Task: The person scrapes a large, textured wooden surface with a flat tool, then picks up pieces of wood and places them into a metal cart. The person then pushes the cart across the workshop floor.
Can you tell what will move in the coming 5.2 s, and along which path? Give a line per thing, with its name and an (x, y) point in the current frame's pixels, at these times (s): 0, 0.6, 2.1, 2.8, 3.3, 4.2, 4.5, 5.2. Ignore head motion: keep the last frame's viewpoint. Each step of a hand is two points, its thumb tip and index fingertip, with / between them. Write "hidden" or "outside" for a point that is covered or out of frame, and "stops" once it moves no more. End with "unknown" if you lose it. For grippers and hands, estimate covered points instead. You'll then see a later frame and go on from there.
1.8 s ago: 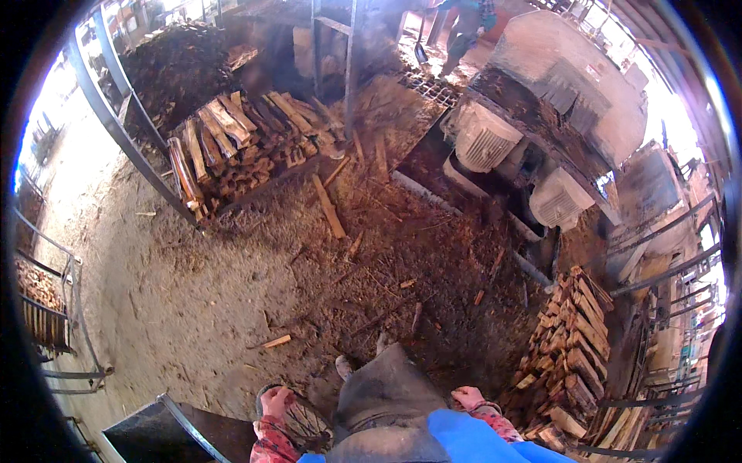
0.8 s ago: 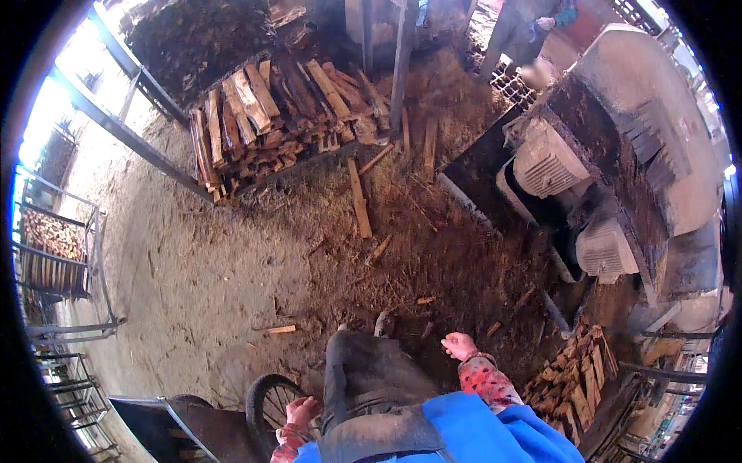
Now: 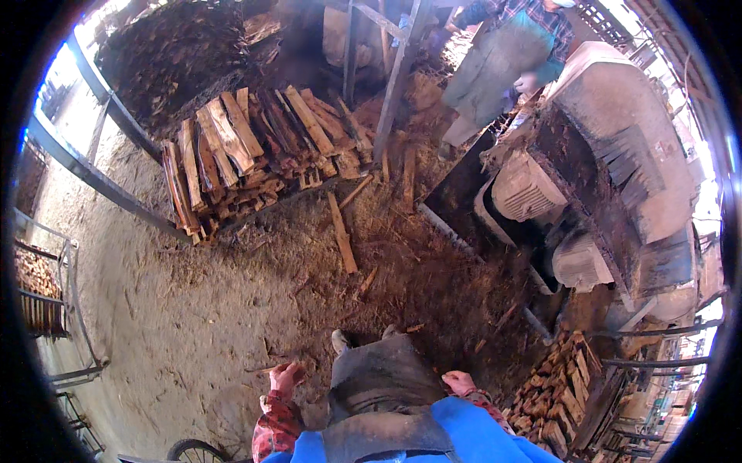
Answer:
left hand: (295, 364)/(298, 365) (312, 391)/(314, 391) (330, 378)/(330, 379) (354, 359)/(356, 362) (336, 306)/(338, 309) (403, 291)/(403, 294) (376, 293)/(374, 296) (348, 265)/(336, 264)
right hand: (442, 376)/(445, 378) (439, 346)/(442, 345) (445, 333)/(447, 330) (459, 303)/(460, 300) (465, 283)/(466, 282) (457, 213)/(458, 211) (448, 232)/(448, 227) (410, 196)/(415, 188)

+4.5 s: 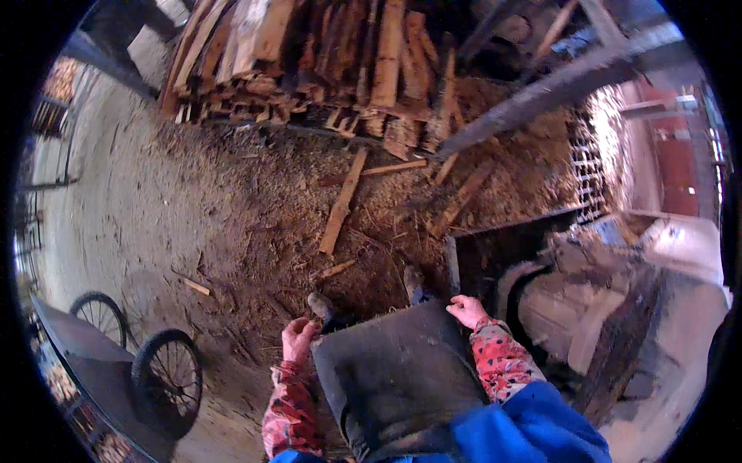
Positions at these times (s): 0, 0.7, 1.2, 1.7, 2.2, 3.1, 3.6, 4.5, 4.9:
long flat wooden plank: (343, 200) (343, 193) (345, 210) (338, 217) (337, 215) (317, 224) (321, 232) (323, 238) (322, 238)
wide bark-covered wood slab: (461, 199) (458, 199) (415, 217) (354, 231) (352, 231) (342, 239) (330, 232) (342, 241) (342, 242)
long thin wooden stick: (377, 171) (377, 171) (377, 171) (377, 171) (377, 171) (384, 209) (360, 245) (367, 264) (368, 267)
short wooden stick: (446, 167) (446, 167) (446, 167) (446, 167) (460, 182) hidden hidden hidden hidden
left hand: (312, 323)/(311, 320) (328, 239)/(317, 229) (344, 247)/(341, 245) (351, 257)/(348, 255) (346, 258)/(343, 257) (343, 257)/(342, 256) (323, 253)/(333, 248) (336, 248)/(336, 250) (332, 251)/(333, 254)
right hand: (447, 308)/(453, 299) (449, 213)/(460, 208) (410, 230)/(409, 227) (398, 234)/(395, 219) (430, 219)/(426, 208) (382, 209)/(384, 199) (340, 254)/(338, 239) (447, 220)/(452, 196) (477, 222)/(480, 216)

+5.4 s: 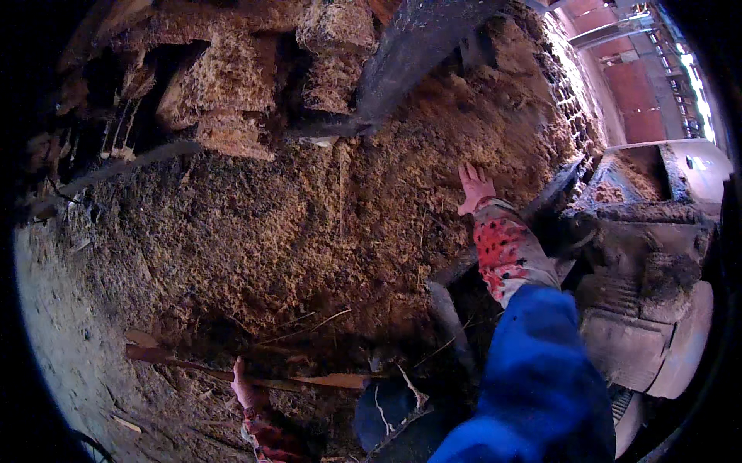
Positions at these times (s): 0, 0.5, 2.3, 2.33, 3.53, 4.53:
long flat wooden plank: (203, 367) (203, 366) (187, 337) (188, 335) (142, 446) hidden
wide bark-covered wood slab: (238, 353) (243, 352) (221, 343) (221, 338) outside hidden
long thin wooden stick: (307, 377) (308, 378) hidden hidden outside hidden
left hand: (237, 359)/(246, 355) (238, 358)/(248, 352) (242, 338)/(249, 327) (243, 336)/(249, 325) (181, 462)/(180, 442) unknown
right hand: (461, 214)/(463, 165) (452, 209)/(454, 177) (238, 293)/(246, 277) (238, 297)/(245, 273) outside/(149, 437) unknown

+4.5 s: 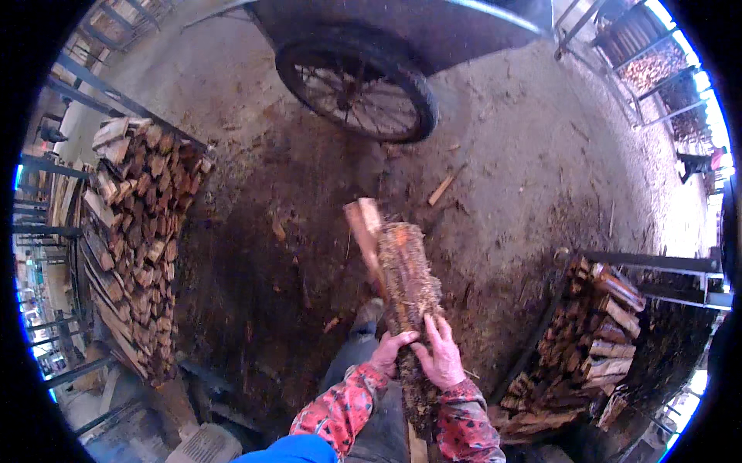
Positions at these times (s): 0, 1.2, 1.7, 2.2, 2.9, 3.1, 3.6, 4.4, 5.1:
wide bark-covered wood slab: (409, 295) outside hidden hidden hidden hidden hidden hidden hidden
long thin wooden stick: (415, 428) outside hidden hidden hidden hidden hidden hidden hidden
left hand: (414, 335)/(420, 326) outside/(423, 28) (347, 310)/(354, 316) (323, 349)/(330, 352) (328, 337)/(333, 338) (330, 326)/(333, 326) (320, 330)/(324, 329) (324, 315)/(321, 318) (315, 293)/(306, 293)
right hand: (417, 348)/(431, 318) (554, 27)/(545, 22) (448, 295)/(448, 287) (384, 294)/(389, 287) (370, 248)/(372, 243) (375, 232)/(378, 230) (403, 244)/(410, 240) (393, 228)/(404, 223) (385, 218)/(385, 207)

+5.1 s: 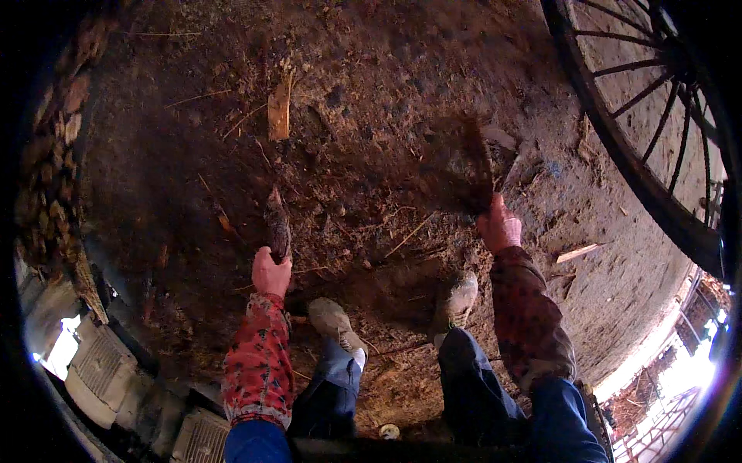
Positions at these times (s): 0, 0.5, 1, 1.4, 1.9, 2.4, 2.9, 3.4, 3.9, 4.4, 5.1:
dark reddish wood scrap: (277, 226) (253, 122) (260, 109) (347, 235) outside hidden hidden hidden hidden hidden hidden
dark narrow wood strip: (482, 168) (586, 249) (549, 256) (463, 233) (361, 414) hidden hidden hidden hidden hidden hidden
small pale wood stick: (577, 252) (577, 252) (550, 253) (462, 202) outside hidden hidden hidden hidden hidden hidden
yellowish wood chip: (279, 110) (279, 110) (286, 112) (364, 217) hidden hidden hidden hidden hidden hidden hidden
left hand: (285, 255)/(271, 248) (252, 146)/(240, 141) (271, 127)/(254, 115) (348, 246)/(326, 220) (348, 455)/(308, 412) unknown
right hand: (481, 220)/(493, 200) (553, 264)/(553, 266) (528, 284)/(535, 279) (454, 278)/(457, 257) (373, 456)/(388, 404) unknown

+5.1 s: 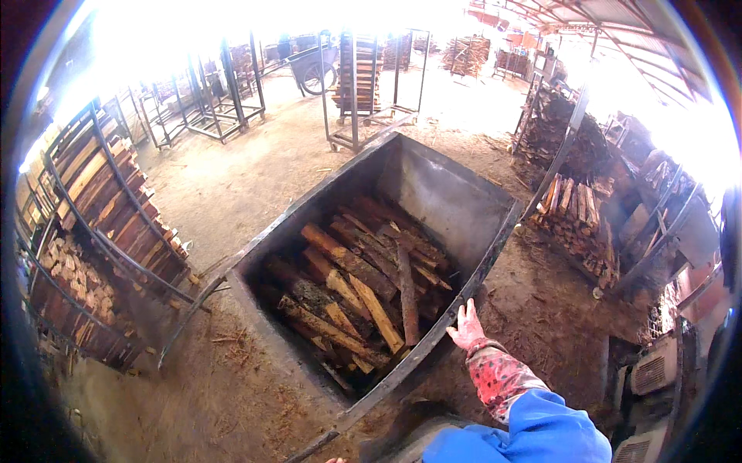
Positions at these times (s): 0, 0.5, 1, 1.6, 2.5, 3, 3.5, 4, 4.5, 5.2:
two-wheeled metal cart: (377, 266) (378, 268) (372, 269) (381, 269) (392, 268) (390, 274) (388, 268) (388, 260) (394, 254) (397, 241)
left hand: (340, 460)/(335, 458) outside outside (305, 462)/(295, 458) outside outside outside outside outside outside
right hand: (448, 328)/(464, 303) (435, 334)/(464, 307) (433, 336)/(460, 313) (420, 361)/(442, 342) (404, 383)/(428, 363) (405, 384)/(428, 363) (414, 374)/(437, 353) (430, 345)/(452, 328) (446, 337)/(463, 322) (393, 398)/(386, 406)

